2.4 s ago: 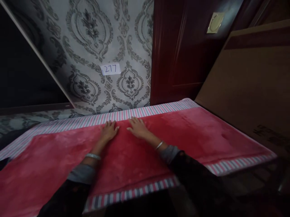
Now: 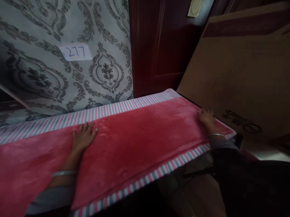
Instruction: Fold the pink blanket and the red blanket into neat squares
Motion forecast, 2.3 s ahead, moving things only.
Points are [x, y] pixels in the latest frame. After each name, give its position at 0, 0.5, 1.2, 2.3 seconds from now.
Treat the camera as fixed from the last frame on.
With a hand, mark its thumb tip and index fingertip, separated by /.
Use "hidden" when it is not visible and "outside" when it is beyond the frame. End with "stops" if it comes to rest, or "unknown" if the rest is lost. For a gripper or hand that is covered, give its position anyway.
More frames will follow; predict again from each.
pinkish-red fleece blanket: [109, 154] [105, 155] [117, 149] [125, 148]
left hand: [95, 129]/[92, 123] [105, 143]/[106, 133] [111, 159]/[113, 145] [96, 148]/[95, 136]
right hand: [195, 111]/[197, 110] [132, 147]/[129, 136] [141, 134]/[140, 125] [133, 140]/[132, 132]

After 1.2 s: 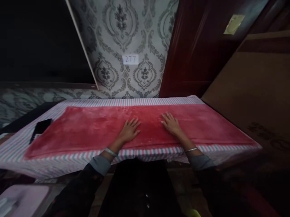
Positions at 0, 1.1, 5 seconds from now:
pinkish-red fleece blanket: [143, 127] [149, 128] [156, 128]
left hand: [139, 131]/[141, 123] [131, 121]/[130, 114] [66, 119]/[66, 119]
right hand: [163, 121]/[162, 115] [155, 125]/[154, 119] [156, 126]/[155, 120]

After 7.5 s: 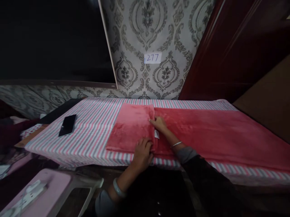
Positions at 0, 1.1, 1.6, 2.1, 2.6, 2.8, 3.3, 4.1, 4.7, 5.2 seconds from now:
left hand: [149, 153]/[153, 146] [148, 134]/[147, 136] [147, 132]/[147, 134] [143, 130]/[141, 131] [139, 127]/[139, 129] [143, 129]/[146, 130] [157, 143]/[156, 132] [153, 146]/[152, 132] [146, 136]/[147, 128] [137, 111]/[135, 108]
right hand: [150, 119]/[153, 122] [159, 131]/[156, 130] [161, 134]/[157, 128] [158, 131]/[155, 125] [148, 142]/[143, 137] [150, 143]/[146, 144] [155, 130]/[151, 124] [143, 113]/[145, 108] [150, 110]/[151, 107] unknown

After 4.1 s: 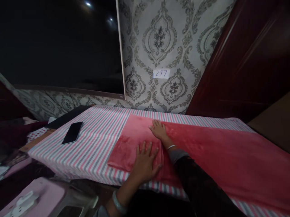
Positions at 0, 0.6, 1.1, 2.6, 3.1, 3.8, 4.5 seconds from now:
pinkish-red fleece blanket: [195, 154] [195, 151] [197, 151] [196, 152] [195, 153] [198, 153] [175, 144]
left hand: [159, 166]/[158, 148] [152, 153]/[154, 143] [143, 123]/[141, 119] [139, 125]/[138, 122] [137, 138]/[136, 129] [137, 138]/[135, 128] [169, 140]/[168, 131]
right hand: [150, 126]/[152, 120] [156, 122]/[158, 120] unknown

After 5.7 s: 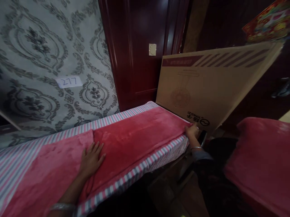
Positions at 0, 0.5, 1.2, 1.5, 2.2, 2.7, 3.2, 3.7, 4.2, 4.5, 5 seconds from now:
pinkish-red fleece blanket: [111, 148] [110, 150] [108, 155] [106, 153] [107, 156] [106, 158] [107, 158] [105, 159] [107, 161] [108, 162] [106, 160]
left hand: [102, 154]/[102, 144] [102, 155]/[102, 145] [119, 131]/[123, 132] [123, 127]/[127, 128] [120, 124]/[114, 118] [114, 123]/[108, 120] [114, 122]/[107, 120] [124, 124]/[119, 118] [123, 131]/[119, 124] stops

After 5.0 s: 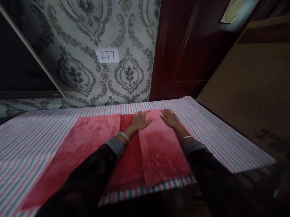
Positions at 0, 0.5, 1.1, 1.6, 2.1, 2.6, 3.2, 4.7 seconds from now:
left hand: [151, 121]/[147, 113] [159, 143]/[157, 128] [154, 151]/[155, 142] [153, 170]/[152, 155] [153, 158]/[158, 150] [153, 166]/[154, 153] [152, 162]/[153, 160] [151, 172]/[158, 169]
right hand: [161, 115]/[161, 110] [170, 130]/[170, 122] [179, 138]/[176, 132] [187, 164]/[182, 154] [186, 164]/[181, 151] [188, 160]/[182, 153] [197, 158]/[191, 153] [165, 168]/[157, 162]

